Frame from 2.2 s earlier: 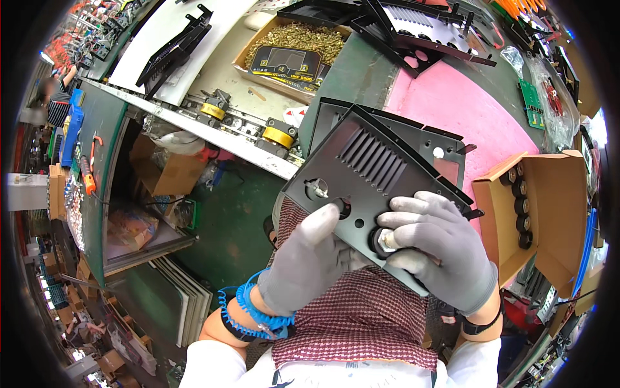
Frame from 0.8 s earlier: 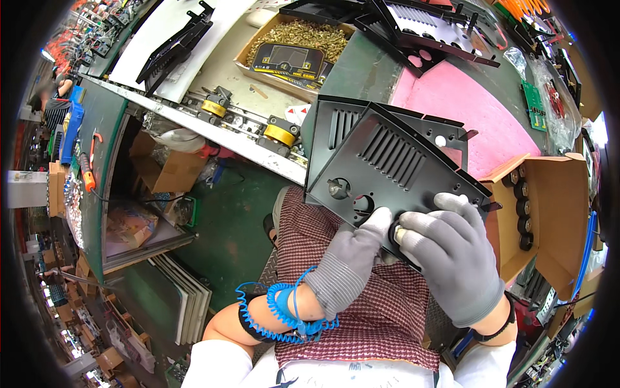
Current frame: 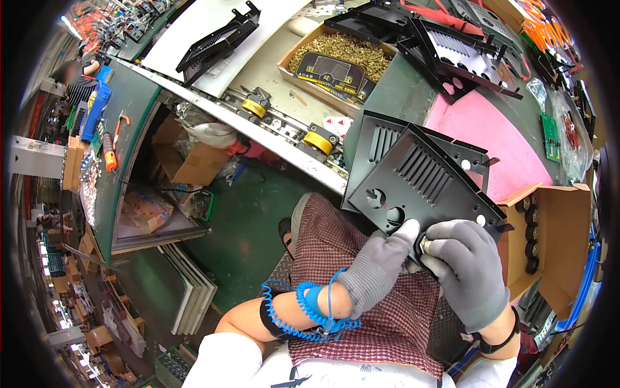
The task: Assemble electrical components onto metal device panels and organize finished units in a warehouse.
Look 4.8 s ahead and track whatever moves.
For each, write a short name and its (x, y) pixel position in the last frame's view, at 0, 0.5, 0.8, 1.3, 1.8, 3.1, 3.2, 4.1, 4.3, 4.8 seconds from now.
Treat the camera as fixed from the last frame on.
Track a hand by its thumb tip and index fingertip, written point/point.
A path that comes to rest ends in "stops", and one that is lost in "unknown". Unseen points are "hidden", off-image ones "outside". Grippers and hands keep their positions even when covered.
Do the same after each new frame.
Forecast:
black vented metal panel: (424, 194) (424, 193) (427, 192) (429, 191) (426, 190) (425, 193) (426, 192) (229, 33) (219, 39) (219, 39)
round black and brass connector: hidden hidden hidden hidden hidden hidden hidden (524, 255) (526, 258) (476, 275)
left hand: (406, 247)/(406, 239) (410, 252)/(408, 238) (411, 237)/(416, 245) (411, 247)/(417, 240) (425, 217)/(428, 235) (415, 247)/(415, 237) (419, 239)/(420, 235) (192, 38)/(216, 52) (194, 46)/(215, 73) (437, 300)/(448, 276)
right hand: (434, 261)/(434, 247) (431, 263)/(431, 253) (431, 261)/(433, 247) (427, 263)/(434, 243) (430, 260)/(438, 247) (433, 260)/(431, 239) (432, 257)/(430, 233) (517, 273)/(533, 244) (521, 264)/(535, 245) (492, 293)/(473, 242)

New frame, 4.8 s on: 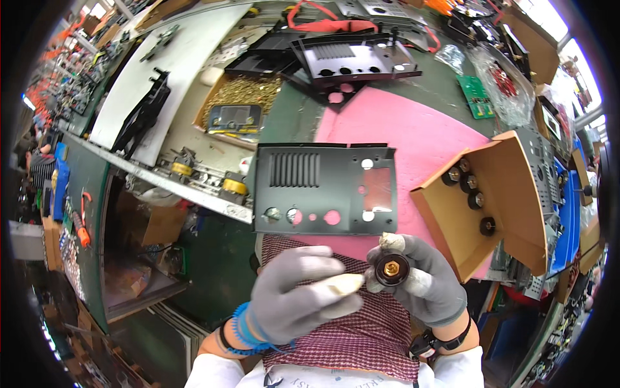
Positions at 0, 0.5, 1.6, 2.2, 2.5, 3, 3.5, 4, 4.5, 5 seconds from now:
black vented metal panel: (325, 189) (325, 189) (325, 189) (325, 189) (325, 189) (313, 224) (308, 232) (319, 215) (317, 207) (317, 206)
round black and brass connector: (391, 269) (327, 267) (332, 267) (319, 273) (312, 273) (330, 261) (331, 274) (330, 260) stops
left hand: (357, 300)/(351, 278) (321, 283)/(322, 268) (313, 257)/(335, 258) (302, 262)/(332, 265) (295, 262)/(321, 270) (336, 286)/(334, 259) (303, 281)/(318, 262) (307, 244)/(317, 236) (314, 233)/(329, 245) (311, 231)/(333, 243)
right hand: (414, 282)/(382, 238) (333, 291)/(334, 271) (345, 262)/(346, 244) (317, 293)/(319, 278) (348, 261)/(347, 242) (358, 245)/(351, 228) (350, 265)/(347, 246) (344, 278)/(332, 263) (343, 269)/(332, 252) (343, 266)/(329, 253)

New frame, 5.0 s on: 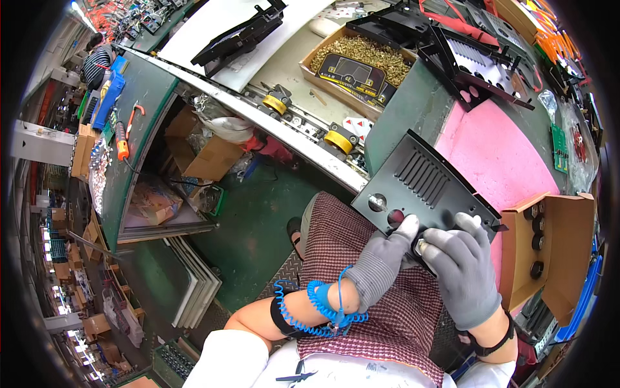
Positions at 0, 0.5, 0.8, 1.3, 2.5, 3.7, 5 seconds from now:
black vented metal panel: (426, 192) (426, 195) (425, 195) (426, 195) (427, 195) (336, 86) (241, 31)
round black and brass connector: (422, 246) (422, 243) (423, 245) (423, 244) (427, 244) (317, 112) hidden
round black and brass connector: (537, 270) (537, 270) (537, 270) (537, 270) (537, 270) hidden (528, 250)
left hand: (407, 216)/(417, 235) (411, 220)/(414, 237) (407, 218)/(414, 242) (412, 220)/(415, 242) (407, 217)/(414, 237) (270, 96)/(304, 96) (438, 43)/(409, 52)
right hand: (433, 261)/(427, 243) (435, 260)/(431, 246) (434, 262)/(433, 251) (435, 264)/(434, 246) (425, 274)/(444, 258) (529, 257)/(540, 239) (524, 258)/(536, 239)

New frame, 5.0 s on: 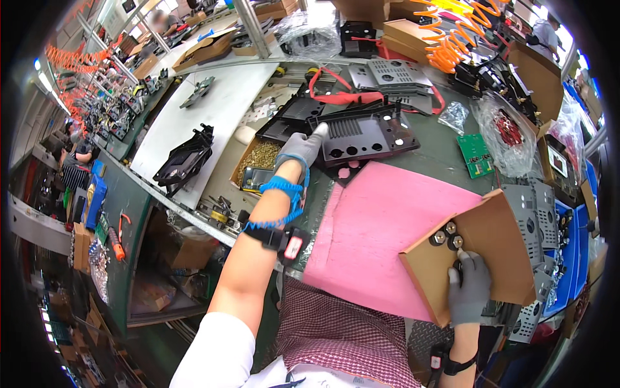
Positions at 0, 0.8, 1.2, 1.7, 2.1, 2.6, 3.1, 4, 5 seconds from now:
black vented metal panel: (364, 134) (352, 221) (360, 191) (346, 250) (345, 266) (346, 262) (346, 262) (346, 262) (330, 288)
black vented metal panel: (362, 114) (351, 185) (355, 181) stops
round black and brass connector: (459, 264) (458, 263) (458, 267) (422, 313) (375, 304) (333, 317) (325, 316) (328, 317) (350, 316)
left hand: (323, 128)/(309, 140) (304, 213)/(307, 204) (318, 194)/(306, 179) (315, 290)/(325, 281) (322, 311)/(326, 298) (325, 328)/(332, 315) (318, 320)/(326, 319) (314, 310)/(333, 313) (337, 308)/(347, 292)
right hand: (456, 273)/(463, 253) (453, 268)/(462, 253) (459, 276)/(464, 255) (438, 318)/(418, 288) (391, 312)/(371, 283) (332, 334)/(336, 315) (331, 350)/(312, 342) (328, 330)/(328, 315) (352, 280)/(356, 272)

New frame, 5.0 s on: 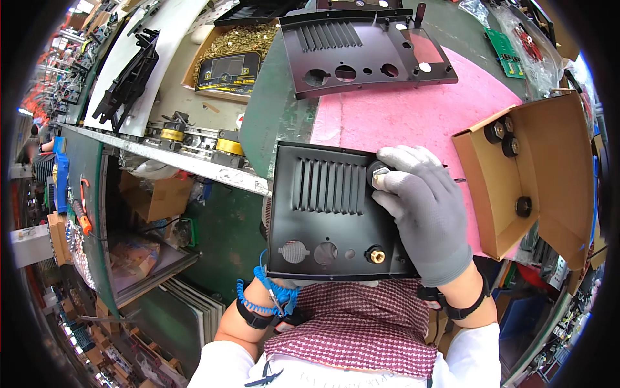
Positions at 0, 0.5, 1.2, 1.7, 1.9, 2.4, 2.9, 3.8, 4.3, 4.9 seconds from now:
black vented metal panel: (344, 213) (354, 187) (364, 178) (361, 178) (359, 180) stops
round black and brass connector: (376, 255) (362, 235) (361, 238) (363, 232) stops
left hand: (355, 245)/(365, 217) (330, 238)/(367, 217) (338, 207)/(356, 217) (340, 208)/(357, 219) (341, 209)/(359, 224) (351, 224)/(355, 226) (344, 209)/(357, 224) (345, 211)/(358, 219) (344, 210)/(358, 220) (352, 216)/(365, 216)
right hand: (381, 198)/(390, 182) (381, 262)/(370, 239) (383, 254)/(363, 238) (381, 246)/(368, 233) (386, 250)/(374, 236) (381, 253)/(371, 235) (387, 254)/(375, 234) (385, 253)/(376, 236) (382, 254)/(383, 236) (377, 260)/(376, 235)

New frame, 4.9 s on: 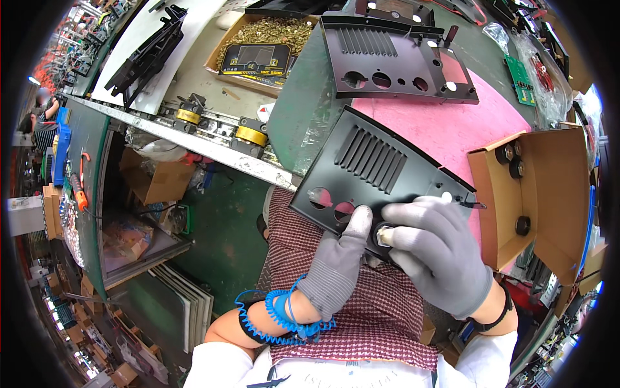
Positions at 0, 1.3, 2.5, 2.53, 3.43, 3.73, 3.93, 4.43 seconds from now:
black vented metal panel: (383, 182) (190, 187) (425, 12) stops
black vented metal panel: (397, 58) (387, 175) (542, 190) stops
black vented metal panel: (394, 11) (394, 11) (483, 129) (472, 130) (362, 154) (356, 163) (371, 164) (383, 163)
round black and brass connector: (385, 235) (196, 217) hidden hidden (429, 34) stops
round black and brass connector: (523, 225) (523, 225) hidden hidden (513, 225) (525, 239) (495, 247) (381, 263)
left hand: (368, 217)/(378, 219) (174, 210)/(190, 214) (445, 45)/(445, 57) (461, 87)/(455, 87) (295, 131)/(305, 107) (333, 106)/(323, 96) (333, 105)/(326, 87) (377, 289)/(372, 265)
right hand: (392, 262)/(395, 237) (370, 235)/(371, 227) (529, 276)/(545, 265) (513, 274)/(529, 264) (512, 241)/(516, 215) (534, 251)/(521, 216) (525, 236)/(477, 210) (377, 293)/(402, 249)

